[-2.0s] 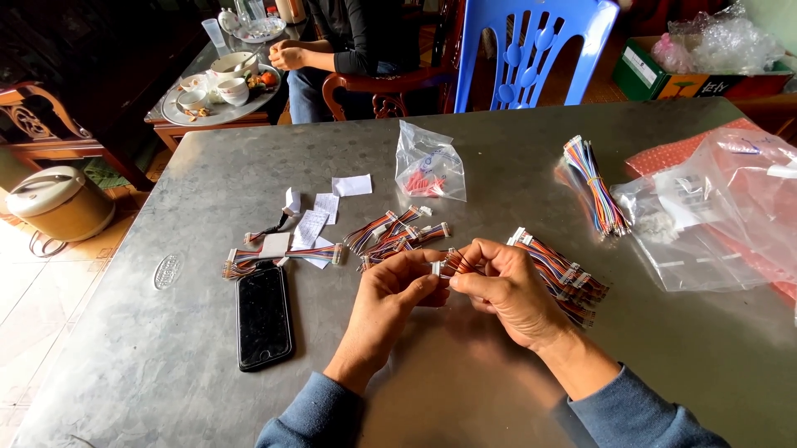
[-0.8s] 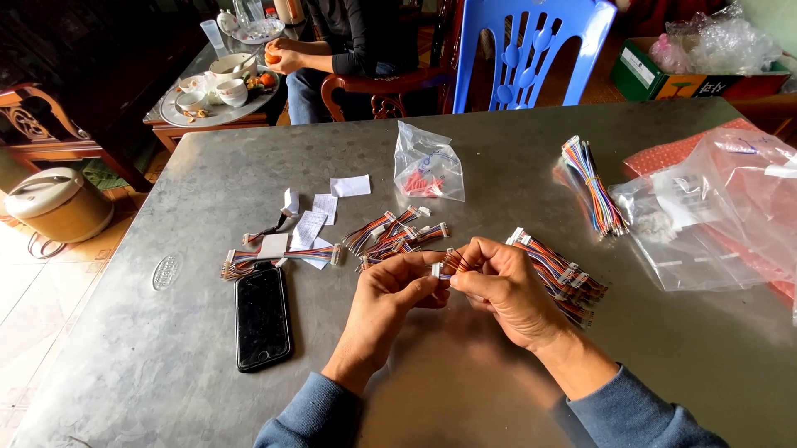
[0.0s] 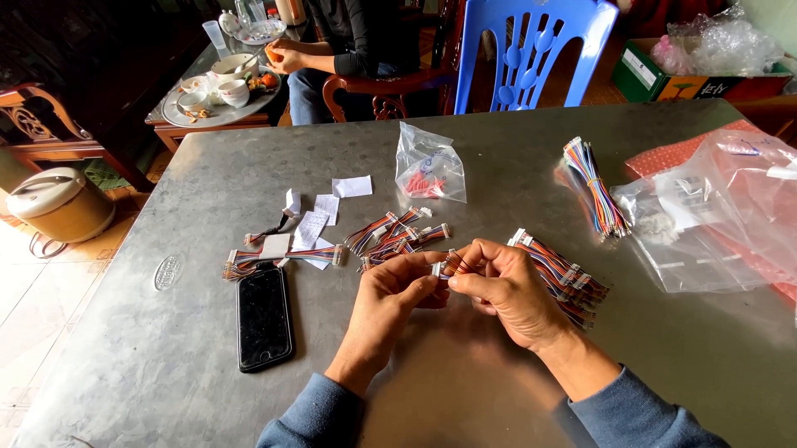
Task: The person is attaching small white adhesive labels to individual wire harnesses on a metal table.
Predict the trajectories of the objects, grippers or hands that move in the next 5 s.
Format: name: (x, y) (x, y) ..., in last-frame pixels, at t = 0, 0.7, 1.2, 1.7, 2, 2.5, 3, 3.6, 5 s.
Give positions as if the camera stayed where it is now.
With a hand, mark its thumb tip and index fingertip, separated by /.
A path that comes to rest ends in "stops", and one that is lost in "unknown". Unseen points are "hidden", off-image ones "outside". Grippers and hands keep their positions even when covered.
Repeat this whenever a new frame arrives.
left hand: (435, 279)/(446, 258) (435, 278)/(447, 260) (437, 278)/(447, 260) (436, 280)/(449, 261) (440, 268)/(441, 276) (438, 279)/(449, 262) (439, 277)/(454, 257) (440, 269)/(444, 267) (443, 271)/(447, 270)

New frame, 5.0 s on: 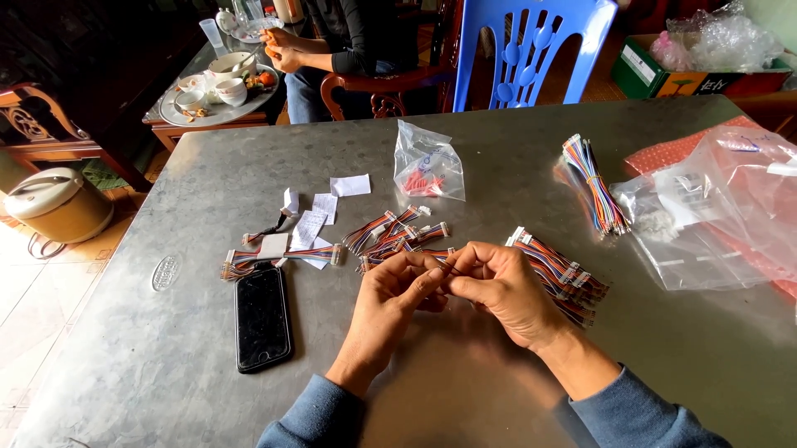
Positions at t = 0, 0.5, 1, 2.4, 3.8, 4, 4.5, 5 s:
right hand: (439, 286)/(450, 285) (452, 280)/(472, 281) (446, 277)/(468, 283) (451, 284)/(461, 282) (447, 280)/(459, 279) (450, 274)/(462, 274) (453, 284)/(461, 285) (446, 284)/(456, 282)

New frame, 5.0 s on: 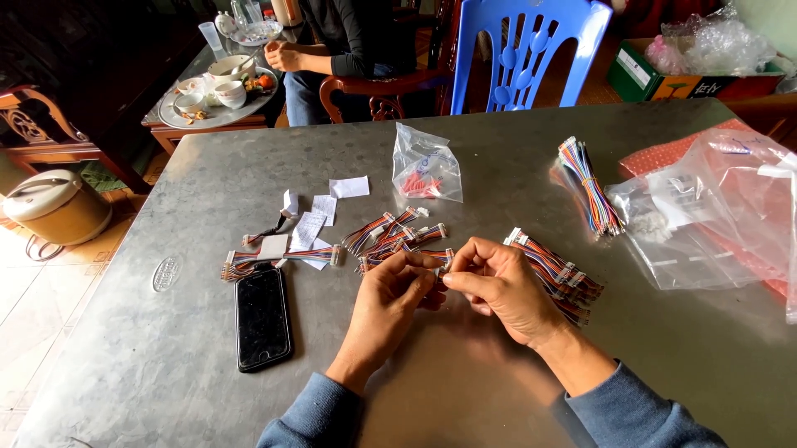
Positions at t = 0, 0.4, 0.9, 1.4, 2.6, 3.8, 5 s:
multicolored wire harness: (445, 273) (522, 246) (536, 252) (536, 252) (536, 252) (536, 252) hidden
multicolored wire harness: hidden hidden hidden hidden (419, 249) (446, 248) (471, 246)
left hand: (433, 277)/(440, 264) (389, 251)/(383, 260) (404, 282)/(410, 265) (407, 284)/(410, 275) (397, 278)/(408, 250) (430, 275)/(418, 239) (433, 291)/(430, 293)
right hand: (443, 284)/(453, 282) (526, 248)/(528, 248) (453, 278)/(450, 277) (437, 287)/(440, 289) (423, 284)/(423, 245) (436, 262)/(447, 274) (457, 257)/(462, 259)

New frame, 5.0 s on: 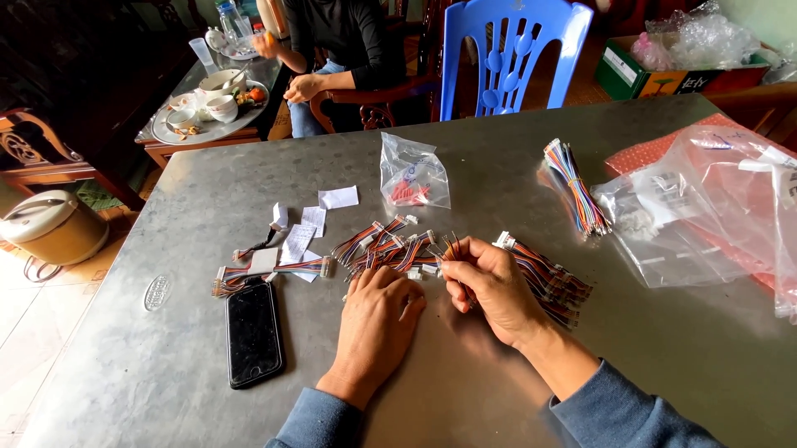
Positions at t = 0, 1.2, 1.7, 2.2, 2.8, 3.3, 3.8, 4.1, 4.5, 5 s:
multicolored wire harness: (456, 254) (446, 266) (449, 267) (446, 268) (440, 273) (441, 271) (446, 268) (445, 268) (442, 269) (440, 275)
left hand: (422, 299)/(419, 302) (420, 281)/(418, 277) (407, 276)/(411, 264) (410, 278)/(414, 266) (410, 281)/(414, 264) (416, 275)/(421, 270) (418, 286)/(422, 265) (418, 287)/(422, 264) (420, 288)/(426, 265) (422, 284)/(424, 274)
right hand: (443, 265)/(448, 267) (427, 282)/(433, 280) (430, 284)/(436, 283) (426, 287)/(433, 284) (422, 291)/(426, 288) (425, 287)/(428, 290) (432, 287)/(438, 283) (434, 292)/(441, 289) (432, 292)/(437, 288) (421, 298)/(425, 292)

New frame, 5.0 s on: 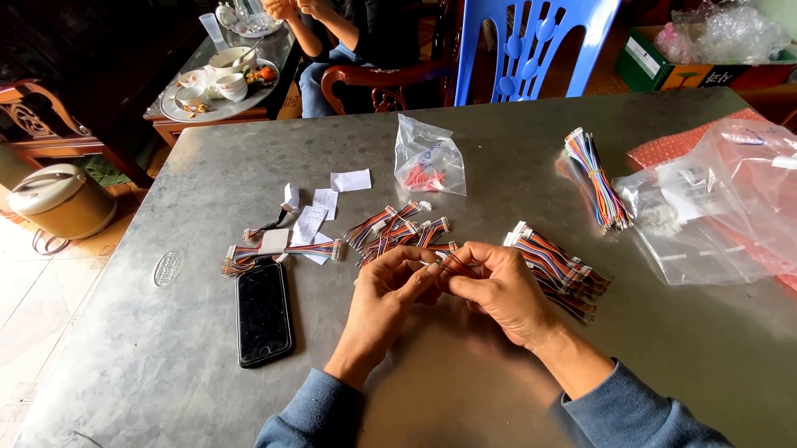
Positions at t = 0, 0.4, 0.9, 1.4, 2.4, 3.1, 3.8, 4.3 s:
right hand: (436, 284)/(440, 278) (445, 272)/(455, 271) (450, 278)/(461, 277) (439, 280)/(449, 279) (445, 274)/(457, 274) (440, 273)/(449, 273) (448, 274)/(460, 273) (446, 275)/(458, 275)

